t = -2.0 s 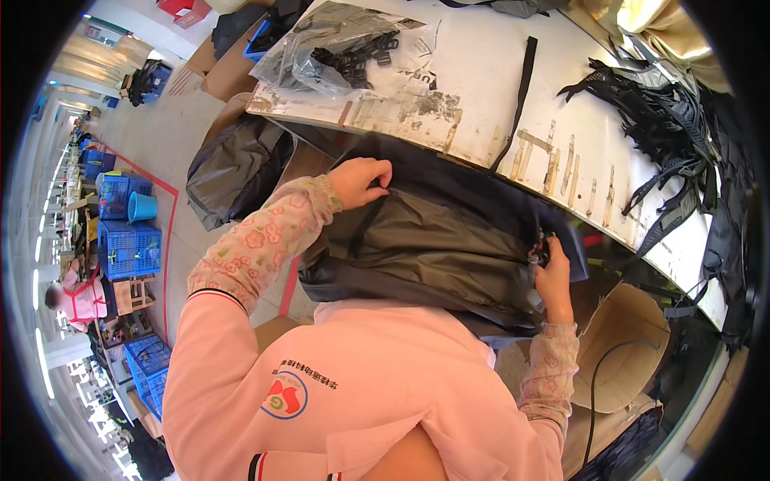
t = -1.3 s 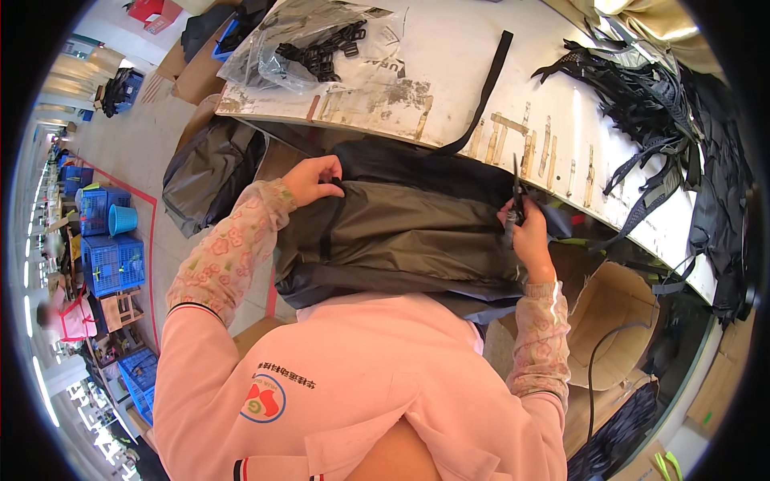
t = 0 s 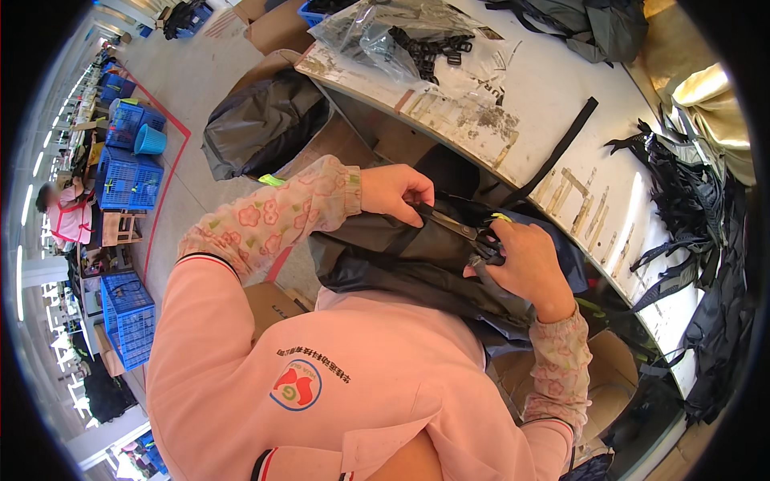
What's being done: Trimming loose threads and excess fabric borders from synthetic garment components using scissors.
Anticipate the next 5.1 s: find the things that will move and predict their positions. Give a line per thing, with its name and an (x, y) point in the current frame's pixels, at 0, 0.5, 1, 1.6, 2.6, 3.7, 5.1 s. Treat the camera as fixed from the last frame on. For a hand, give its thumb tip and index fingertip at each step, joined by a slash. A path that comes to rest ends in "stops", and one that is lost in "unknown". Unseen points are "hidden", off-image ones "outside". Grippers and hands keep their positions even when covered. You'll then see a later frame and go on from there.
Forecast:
scissors with dark handles: (472, 234) (472, 233) (474, 235) (546, 269) (550, 308) (557, 322) (538, 296)
olive and black fabric piece with strap: (433, 259) (433, 258) (432, 259) (465, 257) (482, 242) (495, 262) (473, 240)
left hand: (419, 228)/(424, 215) (419, 227)/(427, 214) (421, 228)/(426, 215) (453, 227)/(464, 208) (521, 294)/(521, 284) (540, 252)/(546, 235) (463, 280)/(459, 273)
right hand: (470, 276)/(504, 245) (482, 267)/(508, 243) (487, 266)/(510, 245) (534, 285)/(546, 277) (556, 338)/(574, 326) (546, 337)/(550, 328) (515, 310)/(524, 307)

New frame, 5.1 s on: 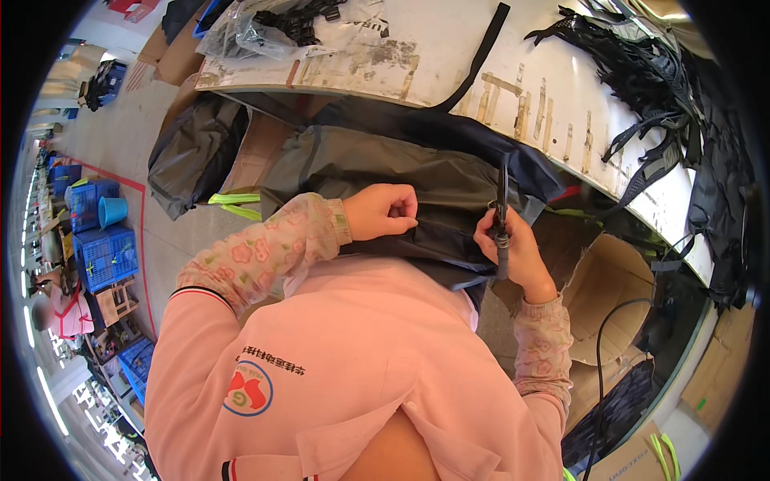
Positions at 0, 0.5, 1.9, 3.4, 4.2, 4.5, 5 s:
scissors with dark handles: (502, 216) (500, 220) (539, 234) (534, 223) (508, 205) (491, 200) (477, 197)
olive and black fabric piece with strap: (409, 180) (399, 187) (381, 185) (254, 158) (114, 156) (185, 145) (194, 145)
left hand: (414, 225)/(407, 220) (349, 218)/(349, 200) (266, 207)/(266, 208) (122, 187)/(109, 192) (35, 187)/(35, 187) (144, 156)/(144, 152) (180, 177)/(178, 170)
right hand: (482, 240)/(490, 233) (486, 231)/(496, 219) (522, 224)/(530, 223) (516, 215)/(524, 211) (489, 202)/(498, 198) (473, 197)/(483, 193) (458, 201)/(469, 194)

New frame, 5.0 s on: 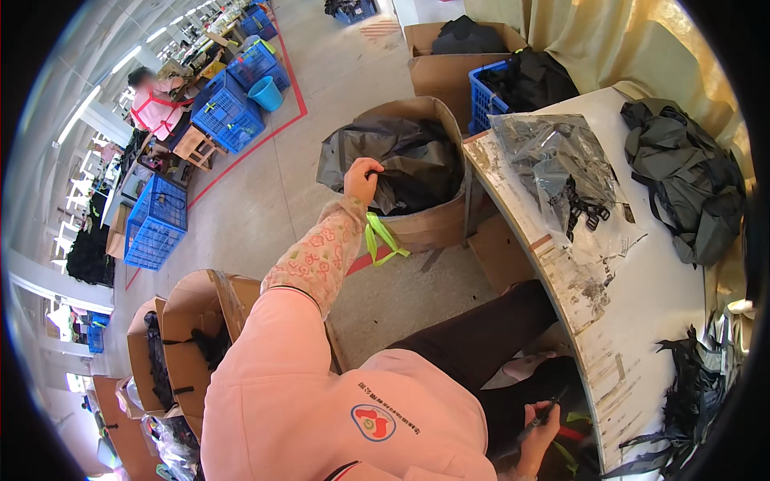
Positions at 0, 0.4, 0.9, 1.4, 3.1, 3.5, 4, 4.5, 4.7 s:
scissors with dark handles: (543, 415) (541, 414) (542, 419) (616, 413) (636, 400) (636, 400) (641, 396) outside outside
olive and black fabric piece with strap: hidden hidden hidden hidden hidden (653, 247) hidden (610, 386) (561, 390)
bundle of olive and black fabric pieces: (683, 178) (683, 178) (683, 178) (683, 178) (695, 208) (656, 208) stops
left hand: (374, 175)/(380, 170) (371, 171)/(374, 162) (392, 155)/(390, 156) (599, 115)/(600, 89) (678, 321)/(683, 311) (672, 340)/(675, 333) unknown
right hand: (531, 407)/(540, 409) (527, 409)/(537, 410) (526, 413)/(536, 414) (607, 400)/(612, 406) (631, 389)/(632, 394) (629, 384)/(629, 391) (635, 381)/(635, 388) (592, 467)/(591, 470) (575, 475)/(576, 479)

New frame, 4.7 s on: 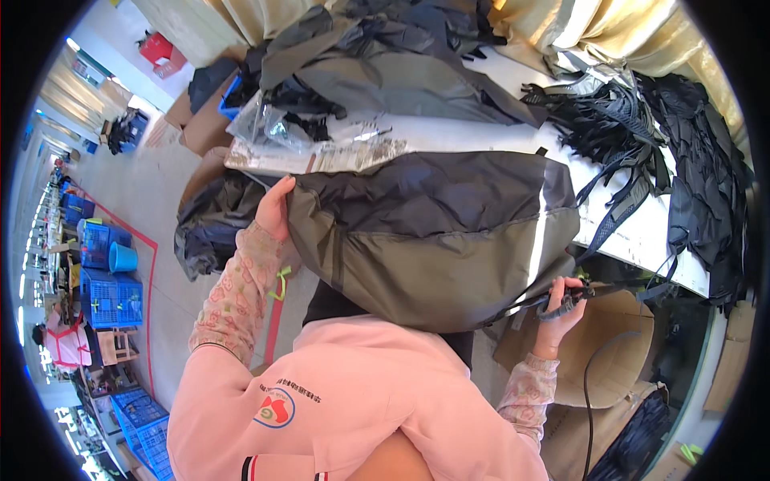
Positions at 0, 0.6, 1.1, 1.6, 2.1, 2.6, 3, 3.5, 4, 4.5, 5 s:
scissors with dark handles: (580, 292) (515, 217) (541, 231) (556, 257) (490, 245) (399, 236) (394, 238) (400, 235) (460, 209) (481, 248) (495, 275)
olive and black fabric piece with strap: (433, 238) (419, 232) (426, 245) (421, 244) (391, 269) (368, 277) (369, 278) (376, 279) (375, 252) (373, 214) (381, 242)
left hand: (291, 181)/(303, 175) (300, 179)/(295, 169) (346, 235)/(345, 214) (340, 229)/(328, 222) (329, 245)/(328, 233) (339, 243)/(338, 229) (343, 244)/(345, 231) (343, 246)/(345, 234) (334, 192)/(333, 182) (327, 126)/(326, 116) (321, 276)/(318, 259)
right hand: (560, 278)/(565, 279) (525, 229)/(521, 211) (528, 242)/(539, 233) (536, 267)/(548, 259) (475, 266)/(496, 243) (410, 263)/(428, 230) (403, 270)/(420, 234) (422, 257)/(425, 233) (452, 234)/(468, 226) (484, 256)/(485, 255) (485, 290)/(489, 279)

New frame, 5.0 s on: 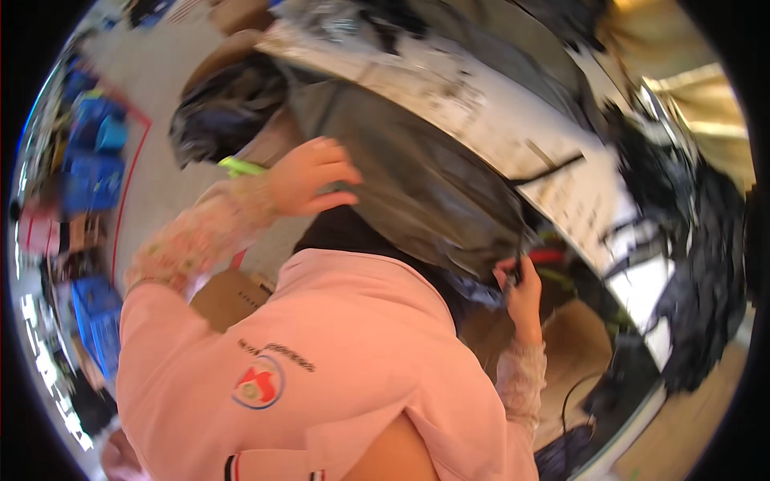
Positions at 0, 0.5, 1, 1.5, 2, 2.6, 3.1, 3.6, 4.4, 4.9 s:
scissors with dark handles: (517, 265) (481, 287) (543, 300) (530, 296) (509, 303) (507, 303) (527, 301) (509, 281) (514, 298) (538, 221)
olive and black fabric piece with strap: (415, 180) (419, 186) (443, 207) (434, 243) (441, 240) (436, 234) (432, 227) (400, 231) (423, 233) (203, 84)
left hand: (351, 201)/(354, 181) (330, 193)/(339, 171) (353, 164)/(350, 165) (472, 266)/(480, 248) (475, 288)/(474, 277) (475, 287)/(477, 274) (477, 288)/(477, 278) (341, 194)/(343, 175) (338, 189)/(334, 179) (82, 112)/(77, 108)
right hand: (502, 274)/(510, 265) (484, 292)/(492, 281) (522, 302)/(534, 301) (511, 310)/(523, 305) (506, 327)/(526, 311) (502, 328)/(530, 317) (506, 310)/(527, 303) (492, 291)/(503, 287) (500, 292)/(508, 290) (515, 243)/(524, 238)

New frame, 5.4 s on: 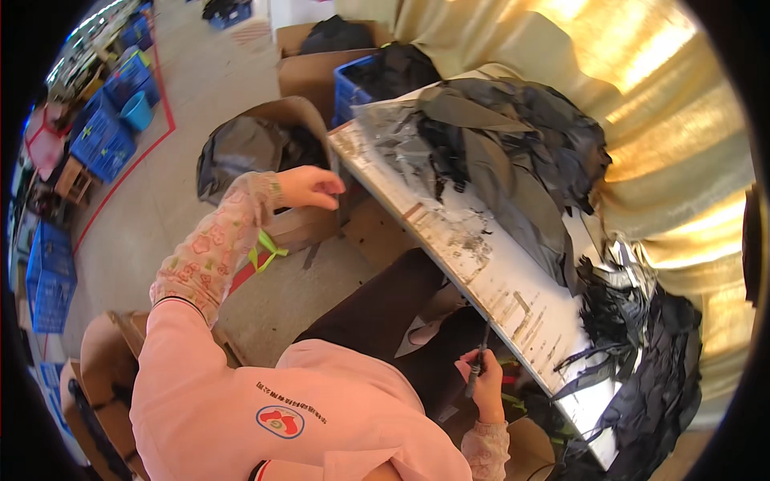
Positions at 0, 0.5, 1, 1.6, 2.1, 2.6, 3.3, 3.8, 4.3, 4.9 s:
scissors with dark handles: (480, 356) (474, 371) (554, 348) (537, 356) (549, 381) (496, 340) (481, 331) (480, 335) (478, 339) (476, 341)
olive and black fabric piece with strap: (511, 192) (526, 199) (491, 318) (473, 320) (471, 341) (460, 336) (452, 339) (453, 342) stops
left hand: (334, 206)/(342, 191) (490, 161)/(497, 154) (447, 339)/(455, 326) (451, 297)/(459, 290) (435, 261)/(434, 253) (439, 315)/(443, 295) (443, 326)/(447, 306) (445, 328)/(449, 309) (446, 331)/(451, 315) (444, 333)/(449, 319)
right hand: (460, 363)/(472, 360) (455, 377)/(466, 375) (537, 343)/(550, 343) (528, 365)/(537, 357) (525, 386)/(535, 384) (485, 366)/(513, 352) (489, 359)/(506, 343) (477, 362)/(504, 348) (481, 365)/(502, 354) (472, 367)/(500, 354)

